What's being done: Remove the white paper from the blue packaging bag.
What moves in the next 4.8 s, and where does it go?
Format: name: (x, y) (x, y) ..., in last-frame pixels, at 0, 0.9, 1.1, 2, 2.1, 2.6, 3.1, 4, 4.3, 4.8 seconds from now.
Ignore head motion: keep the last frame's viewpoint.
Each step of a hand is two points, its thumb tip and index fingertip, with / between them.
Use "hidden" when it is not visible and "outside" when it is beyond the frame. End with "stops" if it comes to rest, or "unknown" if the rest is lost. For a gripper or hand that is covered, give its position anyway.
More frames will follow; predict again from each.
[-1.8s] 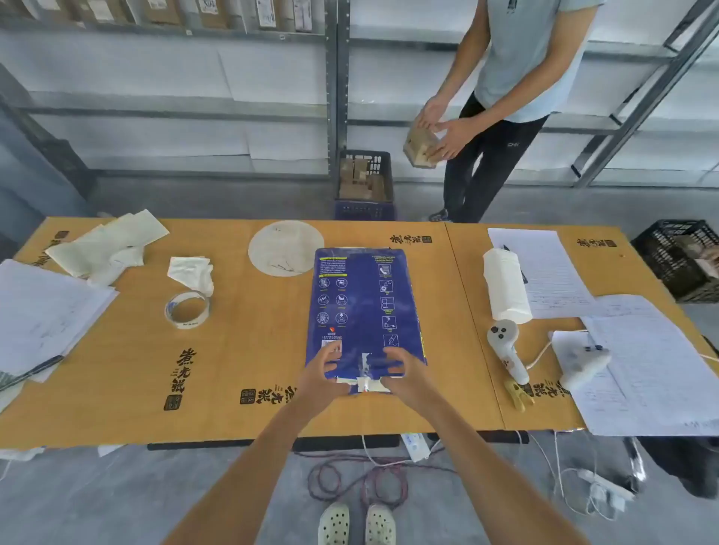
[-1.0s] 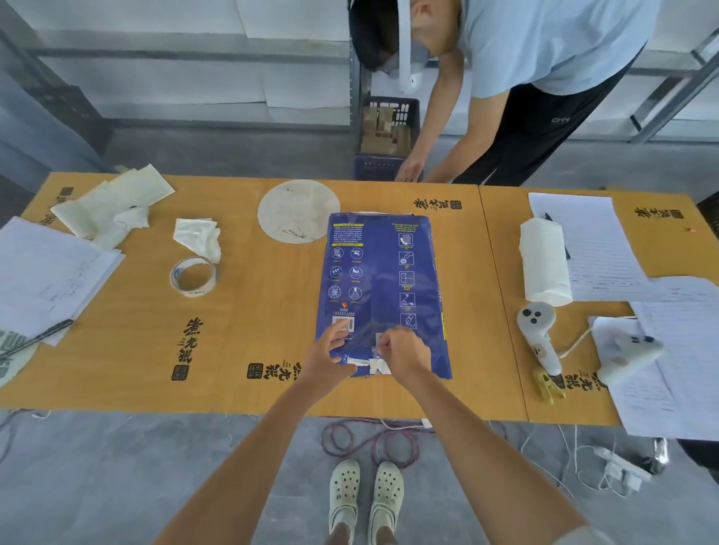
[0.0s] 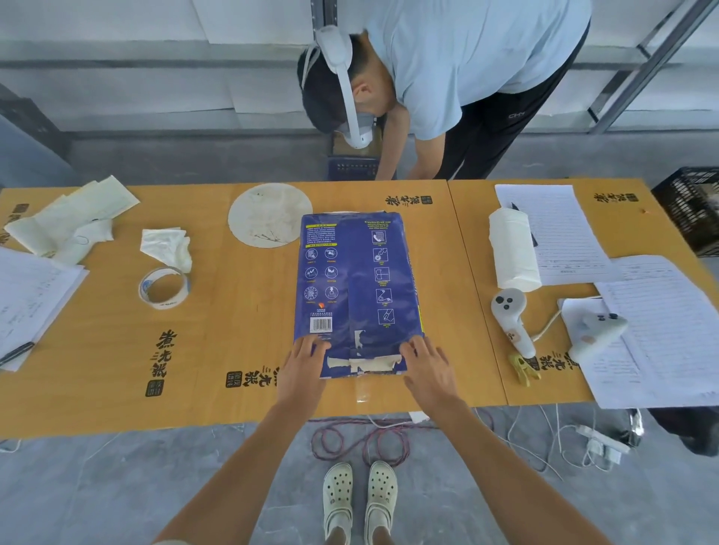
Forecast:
left hand: (317, 374)/(327, 342) (292, 353)/(296, 349) (277, 346)/(274, 339) (284, 354)/(290, 338) (294, 353)/(298, 343) (305, 359)/(308, 362) (302, 359)/(302, 356) (302, 357)/(304, 356) (286, 355)/(305, 356) (290, 364)/(306, 355)
right hand: (411, 373)/(403, 349) (434, 343)/(438, 361) (442, 336)/(439, 352) (430, 334)/(436, 340) (431, 335)/(436, 349) (422, 357)/(411, 359) (419, 357)/(418, 345) (421, 348)/(413, 348) (416, 345)/(416, 351) (404, 346)/(407, 350)

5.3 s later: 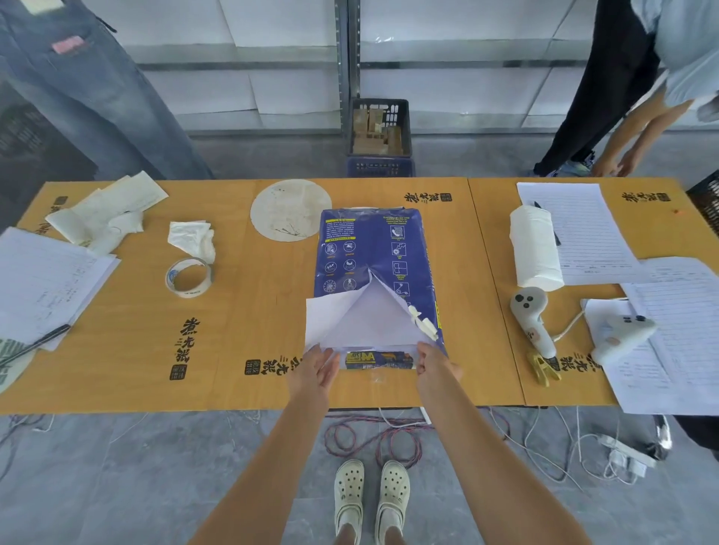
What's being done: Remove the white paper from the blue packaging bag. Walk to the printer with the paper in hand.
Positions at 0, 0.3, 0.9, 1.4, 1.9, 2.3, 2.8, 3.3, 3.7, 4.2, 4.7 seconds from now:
stack of blank white paper: (374, 318) (375, 322) (372, 342) (379, 373) (381, 376) (382, 414) (371, 543) (258, 513) (91, 531) outside outside
left hand: (322, 349)/(327, 348) (340, 358)/(336, 360) (335, 390)/(321, 387) (331, 434)/(328, 423) (327, 391)/(332, 379) (322, 455)/(326, 438) outside outside outside outside unknown
right hand: (413, 347)/(423, 356) (420, 361)/(429, 367) (423, 391)/(434, 394) (432, 448)/(435, 433) (433, 386)/(428, 383) (447, 456)/(444, 449) outside outside/(346, 493) (184, 494)/(152, 479) outside outside

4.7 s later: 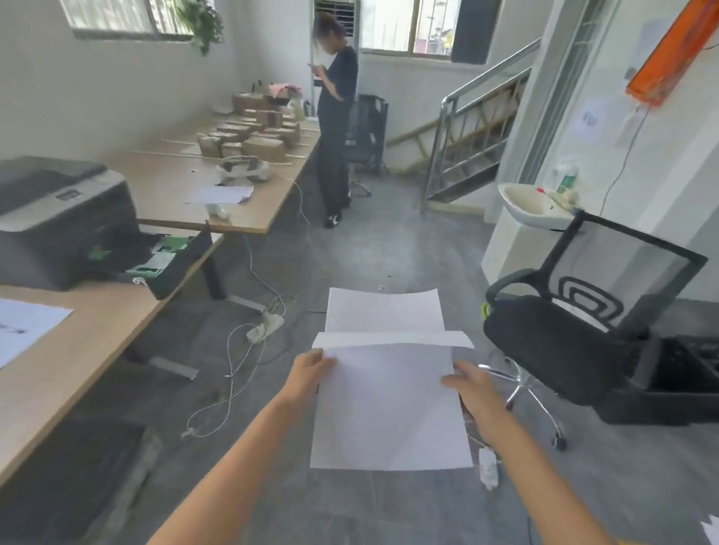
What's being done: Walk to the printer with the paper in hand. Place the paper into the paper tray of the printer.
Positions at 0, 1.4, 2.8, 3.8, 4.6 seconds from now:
stack of blank white paper: (388, 382) (70, 251) (41, 265) (51, 293) (62, 253)
left hand: (338, 362)/(334, 370) (30, 270)/(35, 264) outside (7, 336)/(5, 329) outside
right hand: (445, 388)/(433, 374) (110, 242)/(99, 234) (49, 235)/(68, 242) (87, 266)/(87, 267) (106, 235)/(100, 236)

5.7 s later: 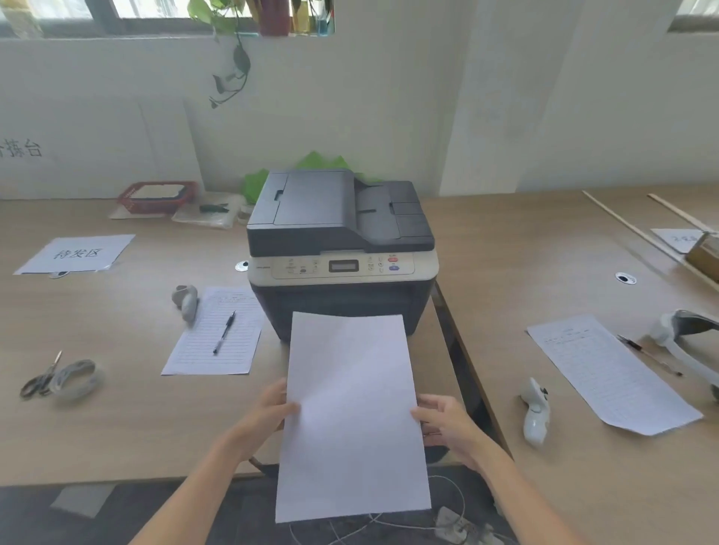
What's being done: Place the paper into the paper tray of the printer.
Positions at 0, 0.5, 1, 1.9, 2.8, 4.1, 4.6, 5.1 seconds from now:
stack of blank white paper: (351, 409) (367, 422) (362, 388) (360, 377) stops
left hand: (303, 410)/(316, 383) (317, 411)/(312, 389) (316, 378)/(319, 365) (307, 370)/(309, 359) (311, 365)/(312, 353) (312, 361)/(316, 347) (311, 365)/(319, 351) (288, 380)/(298, 377)
right hand: (402, 404)/(397, 399) (417, 404)/(411, 413) (405, 371)/(400, 371) (401, 363)/(400, 361) (401, 369)/(403, 367) (405, 374)/(400, 365) (398, 390)/(395, 371) (418, 370)/(416, 375)

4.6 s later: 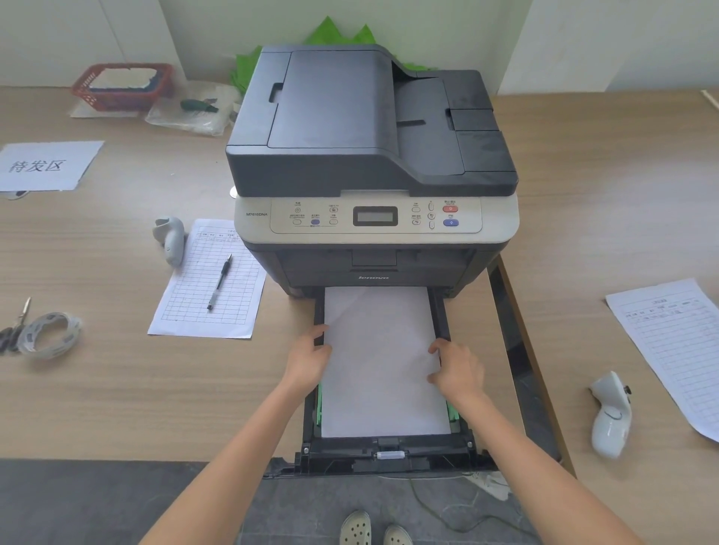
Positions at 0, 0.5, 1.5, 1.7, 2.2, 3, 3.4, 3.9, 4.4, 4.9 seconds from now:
stack of blank white paper: (382, 357) (382, 359) (382, 359) (382, 359) (382, 359) (382, 359) (382, 359) (378, 326) (376, 303) hidden
black printer paper tray: (383, 380) (383, 380) (385, 376) (385, 375) (384, 374) (382, 381) (382, 379) (378, 347) (374, 321) (373, 297)
left hand: (325, 347)/(335, 327) (296, 367)/(309, 358) (297, 393)/(314, 388) (296, 391)/(313, 387) (296, 388)/(311, 384) (249, 468)/(269, 452) (271, 519)/(262, 462) (276, 433)/(265, 393) (274, 349)/(265, 323) (280, 285)/(285, 270)
right hand: (433, 375)/(431, 350) (465, 358)/(459, 360) (476, 384)/(459, 390) (474, 384)/(457, 390) (471, 378)/(455, 386) (527, 451)/(500, 448) (492, 480)/(498, 449) (471, 418)/(479, 393) (484, 343)/(473, 329) (477, 288)/(467, 283)

